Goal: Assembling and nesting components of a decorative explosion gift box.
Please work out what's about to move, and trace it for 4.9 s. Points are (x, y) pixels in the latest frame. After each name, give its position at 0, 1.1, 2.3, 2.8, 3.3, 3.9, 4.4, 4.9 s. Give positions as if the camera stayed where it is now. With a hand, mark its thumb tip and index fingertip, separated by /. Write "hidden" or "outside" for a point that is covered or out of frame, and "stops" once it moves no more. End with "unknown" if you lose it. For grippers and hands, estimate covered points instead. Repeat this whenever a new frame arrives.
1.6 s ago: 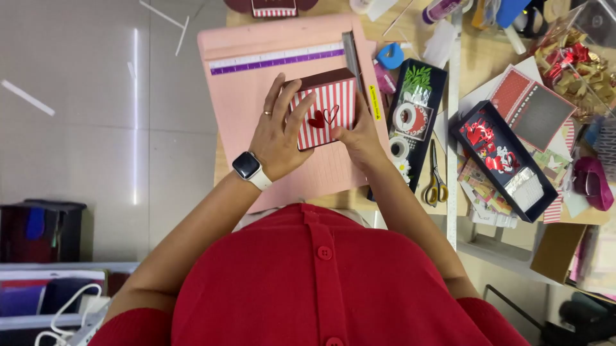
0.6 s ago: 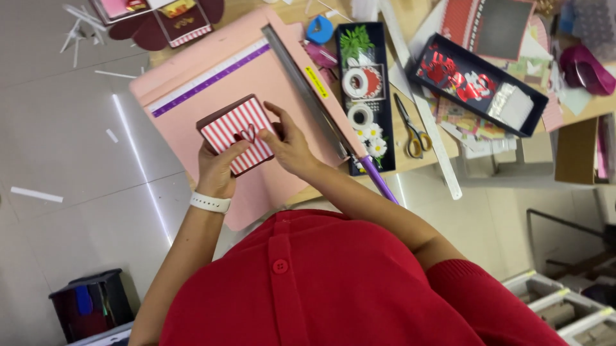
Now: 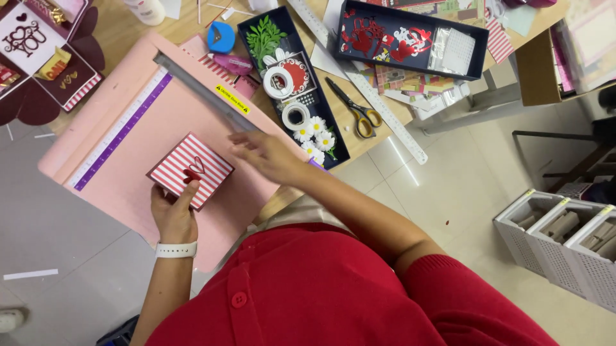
tiny gold embellishment: hidden hidden (393, 44) (384, 44) (237, 196) (196, 208) (178, 169) (180, 167)
left hand: (199, 179)/(168, 172) (180, 183)/(168, 185) (179, 194)/(166, 193) (190, 189)/(173, 187) (241, 198)/(233, 190) (198, 210)/(196, 207) (176, 161)/(179, 166) (178, 162)/(180, 165)
right hand: (231, 150)/(228, 136) (392, 58)/(388, 58) (401, 46)/(395, 42) (385, 47)/(385, 41) (245, 194)/(245, 184) (215, 205)/(212, 195) (242, 194)/(240, 191) (241, 190)/(240, 188)

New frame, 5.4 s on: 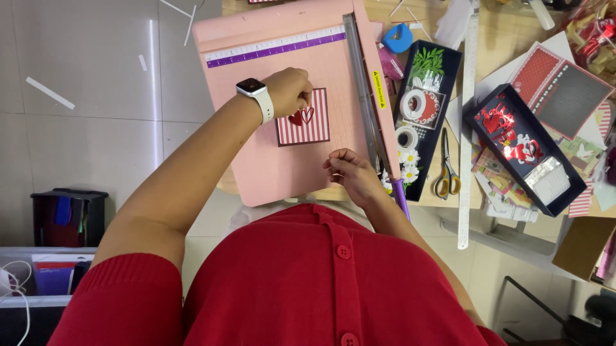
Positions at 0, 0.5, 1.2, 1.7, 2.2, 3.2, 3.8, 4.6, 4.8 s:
tiny gold embellishment: (304, 108) (303, 108) (326, 121) (314, 123) (317, 127) (371, 147) (392, 159) (416, 177) (419, 183)
left hand: (302, 106)/(301, 108) (305, 105)/(303, 106) (323, 117)/(325, 112) (313, 124)/(310, 119) (315, 127)/(313, 122) (369, 144)/(369, 143) (389, 158)/(389, 155) (415, 177)/(416, 171) (418, 183)/(419, 177)
right hand: (332, 160)/(330, 157) (338, 153)/(335, 153) (328, 123)/(328, 123) (316, 127)/(315, 127) (348, 149)/(346, 150) (547, 205)/(545, 198) (543, 180)/(536, 178) (480, 174)/(485, 169) (439, 191)/(444, 191)

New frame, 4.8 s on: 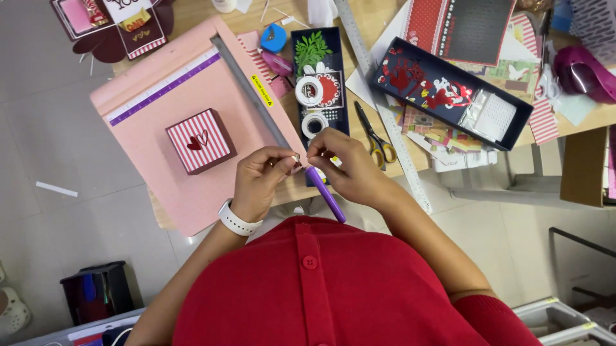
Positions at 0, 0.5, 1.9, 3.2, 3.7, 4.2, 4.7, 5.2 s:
tiny gold embellishment: (295, 158) (282, 161) (279, 161) (277, 159) stops
left hand: (293, 158)/(293, 152) (288, 164)/(287, 158) (282, 165)/(283, 160) (278, 160)/(282, 155) (278, 162)/(280, 156) stops
right hand: (308, 160)/(310, 158) (287, 162)/(288, 165) (282, 165)/(282, 165) (277, 163)/(280, 163) (275, 164)/(280, 163) (278, 160)/(280, 162) (279, 158)/(278, 162) (277, 162)/(275, 166)

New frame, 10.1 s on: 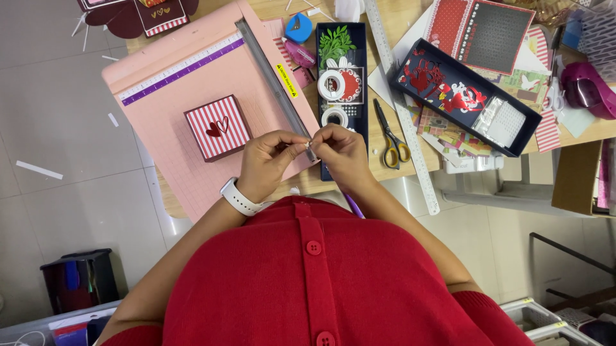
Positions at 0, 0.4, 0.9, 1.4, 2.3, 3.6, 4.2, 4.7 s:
tiny gold embellishment: (309, 143) (290, 139) (232, 155) (218, 146) (198, 134) (182, 109) stops
left hand: (309, 144)/(309, 138) (290, 138)/(292, 134) (255, 152)/(245, 134) (215, 162)/(206, 147) (230, 151)/(216, 130) (219, 147)/(190, 122) (217, 147)/(192, 122) (219, 145)/(200, 120)
right hand: (312, 145)/(313, 147) (327, 106)/(325, 112) (325, 106)/(322, 110) (314, 125)/(316, 86) (228, 140)/(224, 131) (220, 116)/(220, 106) (219, 119)/(217, 110) (217, 113)/(219, 106)

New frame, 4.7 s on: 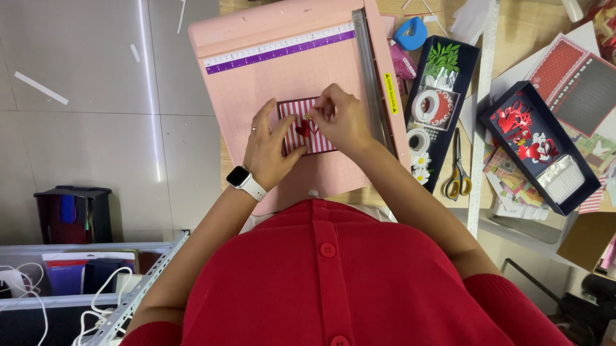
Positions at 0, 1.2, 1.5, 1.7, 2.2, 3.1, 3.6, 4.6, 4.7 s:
red-and-white striped box lid with hearts: (307, 126) (309, 125) (309, 119) (299, 91) (315, 113) (320, 126) stops
maroon explosion gift box with petal flaps: outside outside outside outside outside outside outside (202, 84) (212, 87)
left hand: (306, 146)/(296, 116) (306, 167)/(298, 101) (293, 155)/(283, 92) (285, 127)/(267, 67) (294, 157)/(298, 76) outside outside (76, 89)/(156, 32) (77, 88)/(158, 30)
right hand: (313, 112)/(319, 106) (333, 157)/(337, 128) (295, 193)/(285, 167) (316, 175)/(316, 171) (327, 168)/(332, 97) outside outside (318, 116)/(302, 42) (313, 141)/(295, 63)

